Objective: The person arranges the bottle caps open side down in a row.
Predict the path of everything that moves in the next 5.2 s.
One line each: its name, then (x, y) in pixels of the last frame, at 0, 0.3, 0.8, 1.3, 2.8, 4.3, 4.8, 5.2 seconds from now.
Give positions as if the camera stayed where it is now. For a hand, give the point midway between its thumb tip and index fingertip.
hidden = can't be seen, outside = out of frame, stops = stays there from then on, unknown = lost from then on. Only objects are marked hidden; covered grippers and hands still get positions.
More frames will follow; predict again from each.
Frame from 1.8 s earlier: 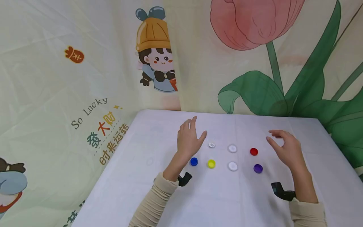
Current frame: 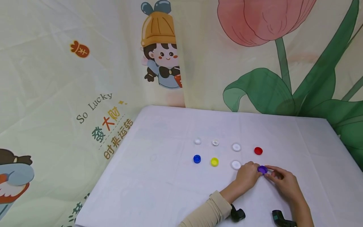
purple bottle cap: (262, 170) (263, 169) (262, 162) (257, 156) (252, 158) (250, 157) (250, 161) (250, 161)
left hand: (250, 169) (250, 169) (249, 161) (244, 156) (238, 158) (237, 156) (238, 160) (238, 160)
right hand: (253, 167) (253, 167) (253, 160) (250, 156) (243, 158) stops

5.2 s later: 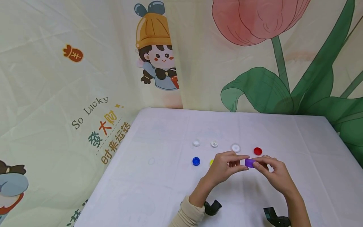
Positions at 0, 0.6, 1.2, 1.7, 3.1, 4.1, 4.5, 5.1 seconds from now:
purple bottle cap: (250, 163) (250, 161) (254, 161) (260, 159) (259, 167) hidden hidden hidden
large white bottle cap: (236, 167) (236, 167) (236, 167) (236, 167) (236, 167) (236, 167) (235, 166) (235, 159)
left hand: (237, 162) (236, 160) (240, 161) (246, 158) (245, 166) (223, 163) (223, 164) (223, 158)
right hand: (241, 162) (243, 161) (246, 161) (252, 159) (250, 167) (230, 163) (228, 165) (227, 159)

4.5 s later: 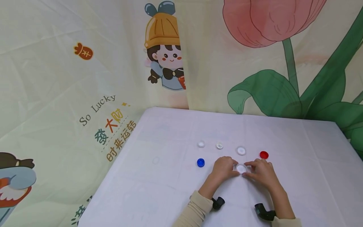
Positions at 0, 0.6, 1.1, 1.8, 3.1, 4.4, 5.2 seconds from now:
large white bottle cap: (241, 169) (242, 162) (242, 157) (243, 157) (241, 156) (243, 161) (245, 159)
left hand: (228, 167) (229, 160) (228, 156) (228, 155) (226, 155) (231, 160) (230, 159)
right hand: (233, 168) (233, 162) (234, 157) stops

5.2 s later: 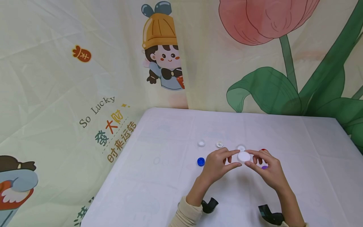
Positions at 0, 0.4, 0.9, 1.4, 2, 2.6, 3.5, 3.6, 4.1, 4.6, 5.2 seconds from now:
large white bottle cap: (244, 157) (243, 158) (243, 155) (241, 161) (240, 165) (239, 166) hidden hidden hidden hidden hidden
yellow bottle cap: hidden hidden hidden hidden hidden hidden (219, 164) (219, 164) (221, 160) (225, 154) (227, 155)
left hand: (229, 157) (230, 158) (230, 156) (228, 160) (228, 164) (220, 158) (208, 164) (208, 164) (210, 159) (213, 155) (216, 155)
right hand: (235, 156) (235, 157) (235, 155) (232, 160) (232, 165) (230, 159) (211, 165) (211, 164) (212, 160) (217, 155) (219, 155)

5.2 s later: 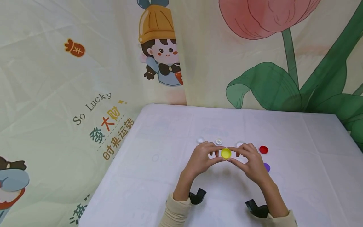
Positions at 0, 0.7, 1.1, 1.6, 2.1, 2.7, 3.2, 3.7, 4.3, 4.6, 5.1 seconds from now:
yellow bottle cap: (226, 153) (227, 153) (227, 153) (227, 153) (228, 151) (229, 153) (229, 154) (228, 153) (225, 152) (222, 153) (218, 159)
left hand: (215, 153) (214, 151) (214, 152) (214, 151) (216, 152) (218, 154) (218, 154) (215, 154) (212, 155) (209, 155) (205, 159)
right hand: (218, 154) (218, 153) (218, 154) (219, 154) (221, 153) (221, 154) (221, 154) (220, 153) (216, 153) (212, 154) (209, 159)

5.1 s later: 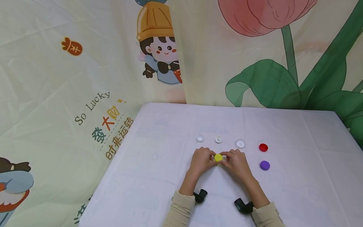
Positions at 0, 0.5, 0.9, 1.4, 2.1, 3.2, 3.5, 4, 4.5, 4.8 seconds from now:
blue bottle cap: hidden hidden (201, 157) (201, 157) (200, 157) (214, 154) (217, 154) stops
left hand: (205, 157) (206, 159) (202, 153) (188, 149) (190, 156) (202, 153) (204, 151) stops
right hand: (210, 157) (210, 159) (208, 158) (199, 155) (192, 157) (206, 154) (209, 154) (210, 154) stops

